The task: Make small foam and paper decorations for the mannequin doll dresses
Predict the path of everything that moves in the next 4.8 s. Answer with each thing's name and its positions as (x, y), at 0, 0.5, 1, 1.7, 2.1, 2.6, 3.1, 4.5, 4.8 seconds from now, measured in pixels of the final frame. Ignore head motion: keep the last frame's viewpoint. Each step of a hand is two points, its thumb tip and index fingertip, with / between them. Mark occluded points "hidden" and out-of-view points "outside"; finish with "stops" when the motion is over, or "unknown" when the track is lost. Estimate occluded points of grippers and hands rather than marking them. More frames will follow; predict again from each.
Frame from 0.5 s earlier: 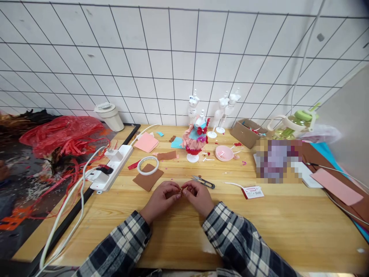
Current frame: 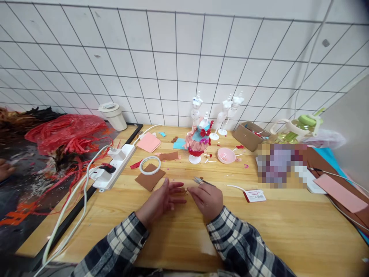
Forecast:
left hand: (170, 177)/(182, 186) (183, 190)/(182, 191) (184, 191)/(183, 194) (185, 193)/(185, 195) (186, 193)/(185, 194) (188, 196)/(185, 196) (188, 198)/(186, 197) (186, 196)/(186, 190) (182, 186)/(186, 197)

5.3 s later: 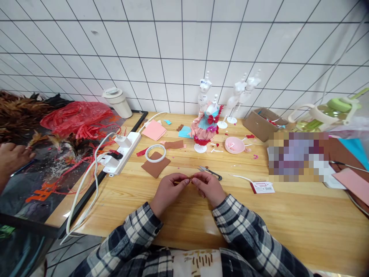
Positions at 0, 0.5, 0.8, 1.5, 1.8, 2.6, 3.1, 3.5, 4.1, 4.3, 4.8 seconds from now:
small brown foam bow piece: (190, 179) (191, 178) (192, 176) (206, 147) (202, 148) hidden hidden hidden hidden hidden hidden
brown foam strip: (174, 145) (174, 145) (174, 145) (174, 145) (174, 145) (174, 145) (174, 145) (174, 145) (174, 145) (174, 145) (162, 136)
black thread snips: (210, 172) (210, 172) (210, 172) (210, 172) (210, 172) (210, 172) (210, 172) (210, 172) (209, 171) (206, 173) (217, 168)
left hand: (190, 180)/(190, 181) (191, 177)/(190, 179) (191, 175)/(191, 172) (200, 148)/(199, 147) (198, 149)/(196, 149) (198, 149)/(197, 149) (199, 150)/(198, 149) (199, 150)/(198, 149) (170, 158)/(173, 154) (170, 153)/(173, 148) (166, 135)/(167, 134)
right hand: (192, 179)/(192, 179) (192, 180)/(192, 180) (194, 177)/(194, 177) (210, 152)/(209, 150) (206, 148)/(207, 148) (206, 146)/(212, 149) (206, 146)/(205, 144) (206, 149)/(205, 144) (210, 173)/(204, 169) (206, 174)/(201, 172) (214, 166)/(210, 165)

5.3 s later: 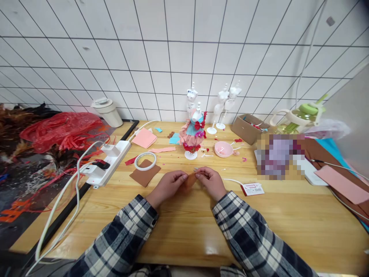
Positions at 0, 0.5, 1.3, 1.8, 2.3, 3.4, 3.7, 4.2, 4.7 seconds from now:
left hand: (189, 178)/(189, 184) (189, 189)/(193, 186) (182, 182)/(184, 181) (184, 187)/(186, 186) (181, 180)/(182, 180) (190, 152)/(189, 155) (191, 153)/(189, 155) (190, 151)/(189, 153) (190, 152)/(189, 156)
right hand: (196, 176)/(196, 175) (194, 179)/(191, 178) (196, 176)/(193, 172) (191, 183)/(187, 181) (189, 188)/(184, 190) (195, 153)/(195, 151) (196, 153)/(195, 153) (196, 155)/(194, 156) (195, 155)/(198, 154)

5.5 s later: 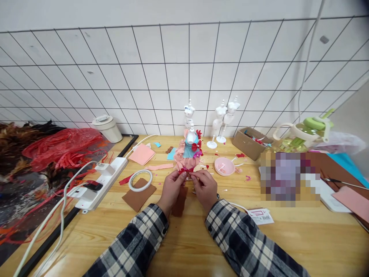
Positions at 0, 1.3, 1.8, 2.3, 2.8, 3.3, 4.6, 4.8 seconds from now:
right hand: (193, 177)/(189, 174) (195, 174)/(193, 175) (196, 174)/(194, 174) (192, 177)/(190, 174) (194, 175)/(192, 175) (195, 174)/(194, 175) (196, 179)/(194, 180) (197, 180)/(194, 181)

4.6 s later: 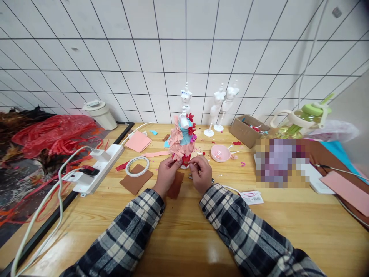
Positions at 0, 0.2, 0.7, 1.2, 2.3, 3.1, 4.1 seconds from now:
left hand: (183, 161)/(184, 162) (183, 161)/(183, 161) (182, 161)/(183, 161) (184, 162)/(185, 161) (184, 162)/(184, 162) (188, 165)/(186, 159) (187, 171)/(185, 167)
right hand: (191, 164)/(189, 165) (191, 165)/(189, 166) (189, 168)/(188, 168) (185, 166)/(191, 161) (189, 165)/(186, 165) (190, 162)/(187, 160) (201, 161)/(196, 166)

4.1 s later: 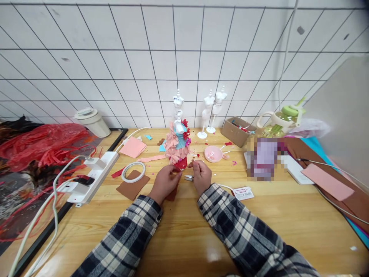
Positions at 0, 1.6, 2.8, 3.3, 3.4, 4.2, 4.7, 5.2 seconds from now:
mini mannequin in ruffled pink, blue and red dress: (178, 144) (177, 146) (185, 137) (173, 136) (168, 135) (155, 138) (161, 139) (153, 138)
red pleated paper piece: (180, 164) (177, 164) (189, 172) (202, 156) (213, 159) (212, 147) (212, 141) (212, 141)
left hand: (183, 174)/(181, 169) (182, 160)/(180, 159) (191, 174)/(189, 176) (183, 165)/(182, 162) (179, 163)/(178, 161) (166, 171)/(164, 172) (168, 179)/(160, 177) (160, 169)/(166, 167)
right hand: (195, 163)/(191, 167) (183, 160)/(184, 158) (191, 160)/(191, 161) (209, 145)/(203, 147) (218, 139)/(213, 148) (203, 144)/(199, 135) (178, 182)/(173, 181) (178, 180)/(168, 185)

